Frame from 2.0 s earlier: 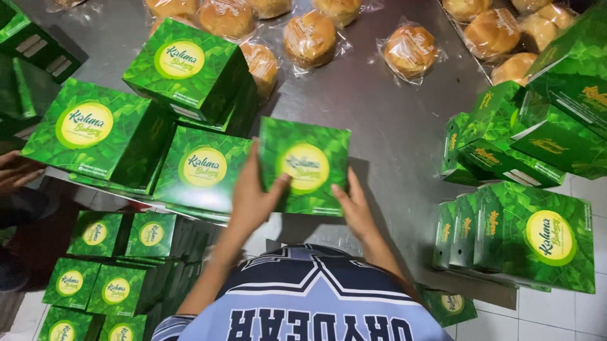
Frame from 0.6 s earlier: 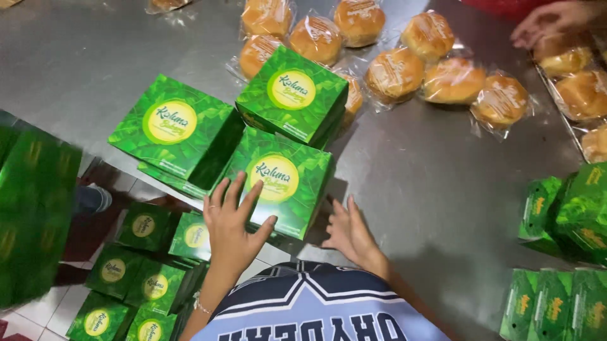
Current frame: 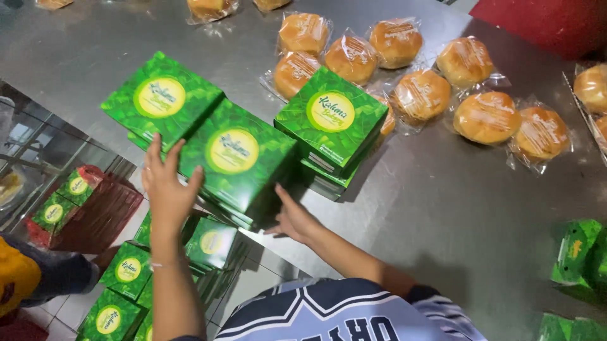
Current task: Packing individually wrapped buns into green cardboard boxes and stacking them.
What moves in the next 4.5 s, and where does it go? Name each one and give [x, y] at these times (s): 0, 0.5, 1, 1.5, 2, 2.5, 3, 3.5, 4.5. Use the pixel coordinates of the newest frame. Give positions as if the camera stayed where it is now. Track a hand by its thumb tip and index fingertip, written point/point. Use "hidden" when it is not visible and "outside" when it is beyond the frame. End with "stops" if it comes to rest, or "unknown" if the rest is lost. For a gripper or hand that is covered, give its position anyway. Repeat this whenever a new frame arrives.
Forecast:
green bakery box: [237, 156] [120, 92] [96, 77] stops
short stack of green boxes: [237, 210] [158, 148] [149, 137] [149, 137] [149, 137] [149, 137] hidden hidden hidden
stack of green boxes: [163, 102] [43, 45] [26, 35] [26, 35] [26, 35] [26, 35] hidden hidden hidden
stack of green boxes: [330, 128] [330, 128] [330, 128] [317, 129] [177, 115] [104, 82] [98, 113] stops
left hand: [201, 171]/[182, 142] [78, 106]/[60, 83] [99, 112]/[70, 98] [276, 154]/[267, 139] [159, 162]/[136, 165] [136, 128]/[95, 120] [148, 129]/[107, 117] [422, 252]/[420, 222] outside/[569, 281]
right hand: [282, 186]/[277, 190] [167, 123]/[185, 134] [319, 249]/[315, 256] [357, 165]/[363, 152] [232, 176]/[243, 152] [171, 159]/[171, 129] [287, 237]/[280, 226] outside outside

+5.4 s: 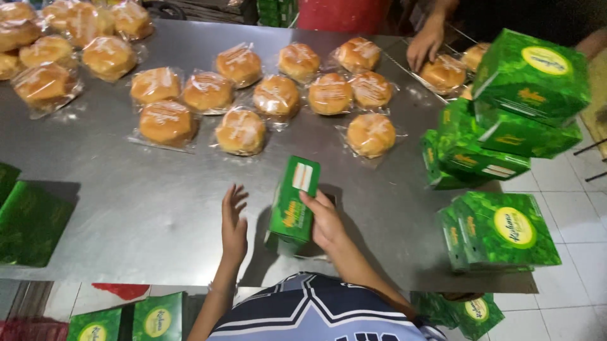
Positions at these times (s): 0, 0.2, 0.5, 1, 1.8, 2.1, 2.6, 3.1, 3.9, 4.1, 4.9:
green bakery box: [296, 208] [240, 205] [181, 243] [113, 280] [237, 171] [279, 179] [336, 199] [339, 207] [341, 210] [340, 206] [348, 207]
green bakery box: [507, 229] [507, 229] [507, 229] [507, 229] [507, 229] [507, 229] [507, 229] [507, 229] [507, 229] [507, 229] [495, 223]
wrapped bun: [240, 131] [240, 131] [240, 131] [240, 131] [274, 181] [286, 208] [332, 224] [339, 225] hidden hidden hidden
left hand: [256, 214]/[233, 187] [239, 243]/[200, 219] [132, 269]/[108, 259] [54, 329]/[25, 335] [210, 189]/[193, 174] [240, 183]/[237, 158] [293, 182]/[295, 163] [299, 210]/[297, 186] [329, 217]/[303, 206] [328, 217]/[303, 202] [468, 224]/[442, 216]
right hand: [302, 196]/[294, 185] [245, 191]/[242, 181] [229, 171]/[217, 186] [265, 148]/[264, 148] [300, 213]/[294, 209] [306, 211]/[309, 201] [304, 235]/[305, 212] [373, 202]/[379, 194] [365, 214]/[366, 193] [363, 215]/[367, 193] [543, 243]/[538, 239]

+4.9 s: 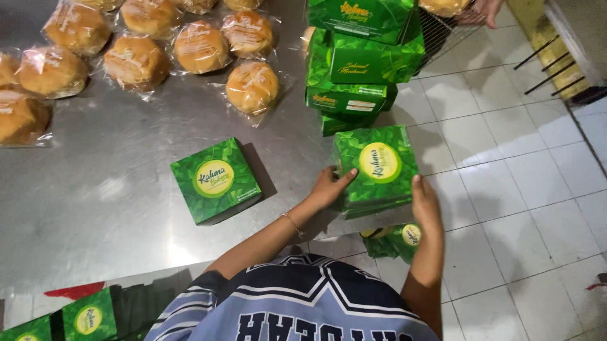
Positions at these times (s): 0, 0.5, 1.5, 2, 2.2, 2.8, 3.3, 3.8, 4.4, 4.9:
green bakery box: [377, 166] [294, 167] [122, 189] [102, 168] [121, 158] [171, 154] [181, 159] [204, 182] [209, 172] [206, 166]
wrapped bun: [251, 87] [251, 87] [251, 87] [246, 96] [233, 120] [142, 181] [186, 194] hidden hidden hidden
left hand: [352, 172]/[338, 167] [262, 178]/[250, 165] [102, 204]/[33, 192] [74, 175]/[18, 163] [82, 162]/[48, 151] [127, 151]/[118, 123] [134, 174]/[124, 141] [153, 181]/[148, 158] [186, 186]/[167, 168] [280, 195]/[284, 175]
right hand: [418, 177]/[421, 172] [344, 189]/[346, 171] [260, 112]/[262, 117] [263, 95]/[270, 94] [260, 90]/[260, 89] [159, 177]/[160, 159] [202, 184]/[217, 180] [261, 162]/[245, 141] [234, 168]/[229, 147] [384, 162]/[403, 153]

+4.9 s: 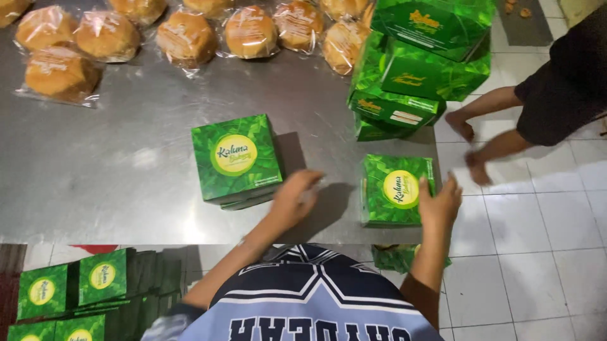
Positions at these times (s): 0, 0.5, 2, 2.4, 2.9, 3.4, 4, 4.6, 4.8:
green bakery box: [396, 189] [406, 200] [141, 158] [174, 137] [190, 97] [216, 101] [226, 107] [235, 147] [228, 150]
wrapped bun: [250, 32] [250, 32] [250, 32] [282, 40] [257, 118] [223, 151] [239, 146] hidden hidden
left hand: [308, 193]/[315, 174] [366, 197]/[350, 150] [103, 165]/[99, 156] [128, 152]/[128, 143] [151, 116]/[103, 89] [168, 114]/[150, 79] [172, 133]/[152, 107] [159, 157]/[140, 134] [210, 169]/[195, 142]
right hand: [417, 178]/[439, 171] [437, 203]/[439, 191] [286, 48]/[289, 56] [314, 14]/[315, 11] [313, 111]/[307, 96] [231, 149]/[230, 128] [273, 108]/[284, 89] [282, 110]/[274, 89] [255, 150]/[244, 143]

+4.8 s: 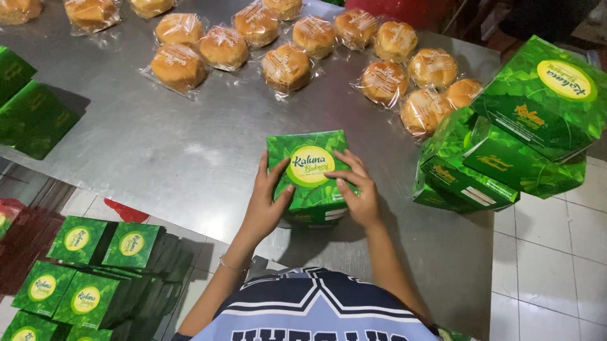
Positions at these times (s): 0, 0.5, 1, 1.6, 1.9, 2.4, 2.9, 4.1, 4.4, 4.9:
green bakery box: [308, 222] [310, 219] [252, 218] [99, 172] [100, 157] stops
green bakery box: [308, 218] [310, 210] [252, 206] [82, 154] [76, 141] stops
green bakery box: [308, 173] [313, 166] [258, 163] [53, 113] [38, 107] stops
green bakery box: [548, 95] [548, 95] [548, 95] [548, 95] [548, 95] [548, 95] [552, 85] [263, 154] [244, 139] [189, 145]
left hand: [291, 187]/[285, 159] [280, 173]/[269, 146] [207, 156]/[209, 146] outside outside [331, 47]/[336, 31] [521, 63]/[489, 72] [243, 137]/[221, 120] [220, 163]/[199, 128] [154, 141]/[141, 123]
right hand: [337, 181]/[328, 173] [368, 176]/[359, 163] [296, 185]/[295, 177] [123, 158]/[133, 145] [205, 192]/[206, 188] [525, 188]/[524, 186] outside/[589, 124] [305, 174]/[300, 172] [236, 134]/[230, 132] [301, 96]/[303, 105]

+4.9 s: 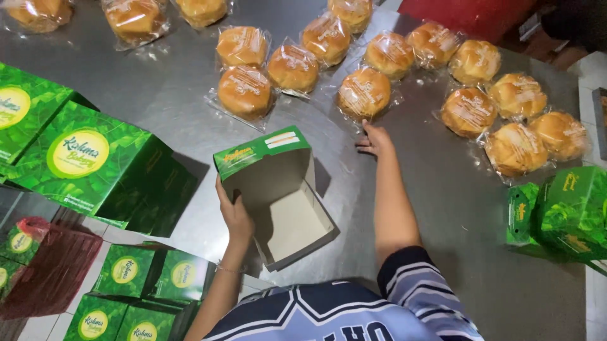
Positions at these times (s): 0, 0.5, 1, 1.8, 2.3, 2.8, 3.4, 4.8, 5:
green bakery box: [273, 194] [297, 197] [379, 219] [416, 251] [414, 247] [406, 268] [423, 285] stops
green bakery box: [579, 210] [579, 210] [579, 210] [579, 210] [579, 210] [579, 210] [579, 210] [317, 228] [269, 224]
wrapped bun: [364, 93] [397, 138] [408, 250] [419, 277] [401, 264] hidden hidden hidden hidden
left hand: [240, 194]/[222, 172] [260, 187]/[247, 167] [346, 208]/[336, 182] [373, 233]/[374, 210] [361, 244]/[367, 224] [352, 240]/[345, 218] [459, 245]/[450, 212] [297, 245]/[274, 227] [238, 250]/[227, 233]
right hand: [363, 121]/[362, 128] [423, 153]/[420, 148] [448, 258]/[440, 249] [438, 285]/[438, 268] [441, 255]/[452, 249] [437, 264]/[441, 242] outside [404, 279]/[367, 277] [320, 168]/[310, 174]

